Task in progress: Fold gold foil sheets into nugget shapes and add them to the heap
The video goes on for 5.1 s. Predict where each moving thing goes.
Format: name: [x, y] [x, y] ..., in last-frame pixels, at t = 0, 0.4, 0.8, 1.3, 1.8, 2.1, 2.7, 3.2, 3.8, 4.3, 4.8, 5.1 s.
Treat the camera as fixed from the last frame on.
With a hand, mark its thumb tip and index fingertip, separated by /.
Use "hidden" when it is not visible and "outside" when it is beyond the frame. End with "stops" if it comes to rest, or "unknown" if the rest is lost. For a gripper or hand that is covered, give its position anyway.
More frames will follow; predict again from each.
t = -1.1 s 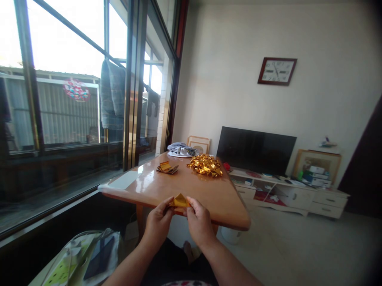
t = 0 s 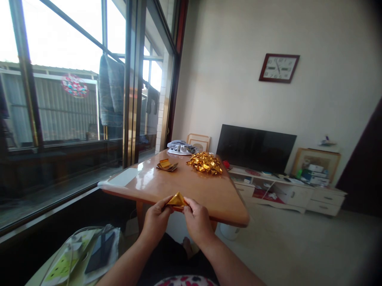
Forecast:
left hand: [172, 206]/[174, 196] [172, 208]/[174, 197] [173, 207]/[173, 197] [176, 208]/[173, 205] [174, 209]/[173, 205] [175, 206]/[174, 206] [174, 210]/[177, 208] [175, 207]/[174, 205] [174, 201]/[176, 206] [177, 205]/[181, 203] [173, 200]/[175, 201] [174, 201]/[177, 200]
right hand: [187, 208]/[181, 197] [188, 208]/[181, 201] [188, 207]/[181, 202] [189, 206]/[182, 201] [190, 205]/[184, 200] [189, 205]/[184, 202] [190, 206]/[184, 204] [189, 206]/[186, 209] [192, 206]/[190, 213] [190, 205]/[187, 214] [186, 211]/[184, 206] [185, 213]/[182, 210]

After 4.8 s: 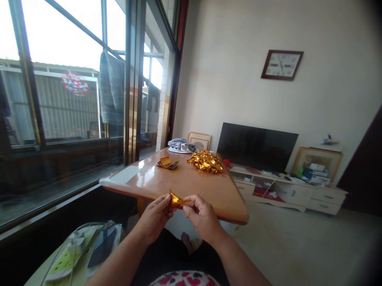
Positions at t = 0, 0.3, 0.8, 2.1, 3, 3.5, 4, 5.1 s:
left hand: [173, 197]/[175, 198] [174, 198]/[177, 197] [176, 198]/[179, 196] [171, 199]/[176, 196] [174, 201]/[178, 199] [174, 199]/[181, 198] [182, 206]/[182, 193] [177, 206]/[183, 197]
right hand: [186, 208]/[184, 203] [185, 210]/[182, 207] [186, 209]/[182, 210] [190, 200]/[189, 202] [187, 204]/[187, 208] [189, 201]/[188, 209] [197, 199]/[193, 196] [195, 201]/[191, 200]

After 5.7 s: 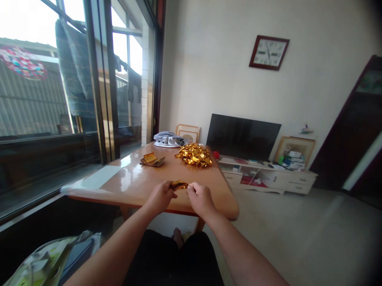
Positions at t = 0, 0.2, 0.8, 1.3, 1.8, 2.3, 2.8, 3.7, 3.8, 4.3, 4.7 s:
folded gold foil nugget: [178, 185] [182, 180] [186, 169] [187, 166] [182, 163] [178, 162] [180, 163] [180, 161] [180, 161] [179, 160] [177, 159]
left hand: [173, 192]/[180, 187] [178, 185]/[182, 183] [180, 173]/[181, 167] [179, 161]/[180, 161] [179, 161]/[182, 167] stops
right hand: [190, 187]/[188, 194] [193, 182]/[190, 188] [197, 172]/[193, 171] [193, 169]/[193, 173] [188, 167]/[188, 171] [183, 165]/[184, 163] [183, 167]/[182, 165] [184, 165]/[183, 165] [185, 166]/[184, 164] [185, 165]/[183, 163] [184, 161]/[185, 165]

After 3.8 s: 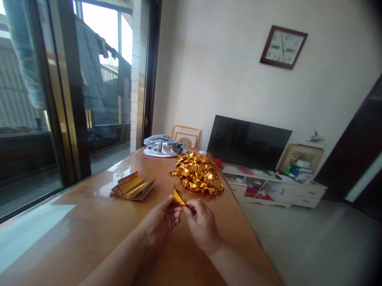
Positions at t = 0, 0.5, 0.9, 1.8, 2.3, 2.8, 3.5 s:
folded gold foil nugget: [178, 198] [178, 197] [175, 196] [178, 197] [183, 198] [182, 201] [180, 206]
left hand: [174, 198]/[179, 203] [174, 198]/[177, 201] [171, 199]/[175, 199] [172, 198]/[176, 199] [170, 192]/[178, 195] [175, 198]/[178, 202] [175, 199]/[179, 200]
right hand: [188, 209]/[186, 207] [188, 212]/[185, 207] [188, 202]/[188, 208] [189, 198]/[190, 207] [190, 202]/[191, 207] [191, 199]/[190, 207] [193, 203]/[189, 203]

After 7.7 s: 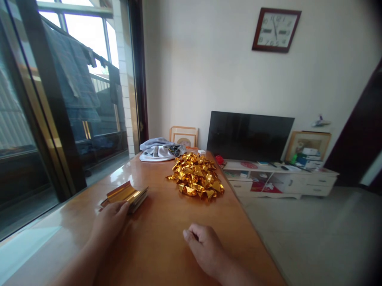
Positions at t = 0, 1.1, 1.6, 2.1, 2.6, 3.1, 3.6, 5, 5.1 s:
gold foil sheet with white back: [124, 195] [123, 195] [124, 195] [137, 195] [153, 194] [175, 215] [180, 217] [179, 231] [180, 231]
left hand: [131, 205]/[130, 205] [127, 203]/[125, 206] [123, 203]/[122, 205] unknown
right hand: [187, 234]/[195, 247] [186, 235]/[195, 248] [186, 236]/[196, 249] [186, 237]/[195, 250] [190, 229]/[197, 243] [196, 214]/[197, 209] [201, 213]/[200, 215] [198, 245]/[190, 248] [197, 244]/[191, 247]

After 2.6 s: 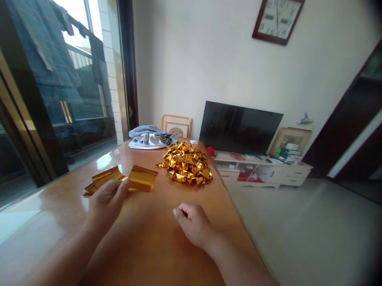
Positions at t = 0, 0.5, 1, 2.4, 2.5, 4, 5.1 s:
gold foil sheet with white back: [141, 180] [162, 198] [167, 200] [166, 213] [167, 213] [169, 209] [168, 210]
left hand: [129, 183]/[128, 189] [148, 192]/[144, 201] [154, 198]/[149, 205] [153, 212]/[157, 209] [156, 218]/[159, 216] [158, 219]/[154, 226] [159, 220]/[150, 228]
right hand: [176, 211]/[183, 222] [183, 198]/[185, 194] [187, 197]/[187, 199] [183, 224]/[176, 227] [183, 224]/[177, 227] [183, 217]/[188, 226] [184, 218]/[189, 225]

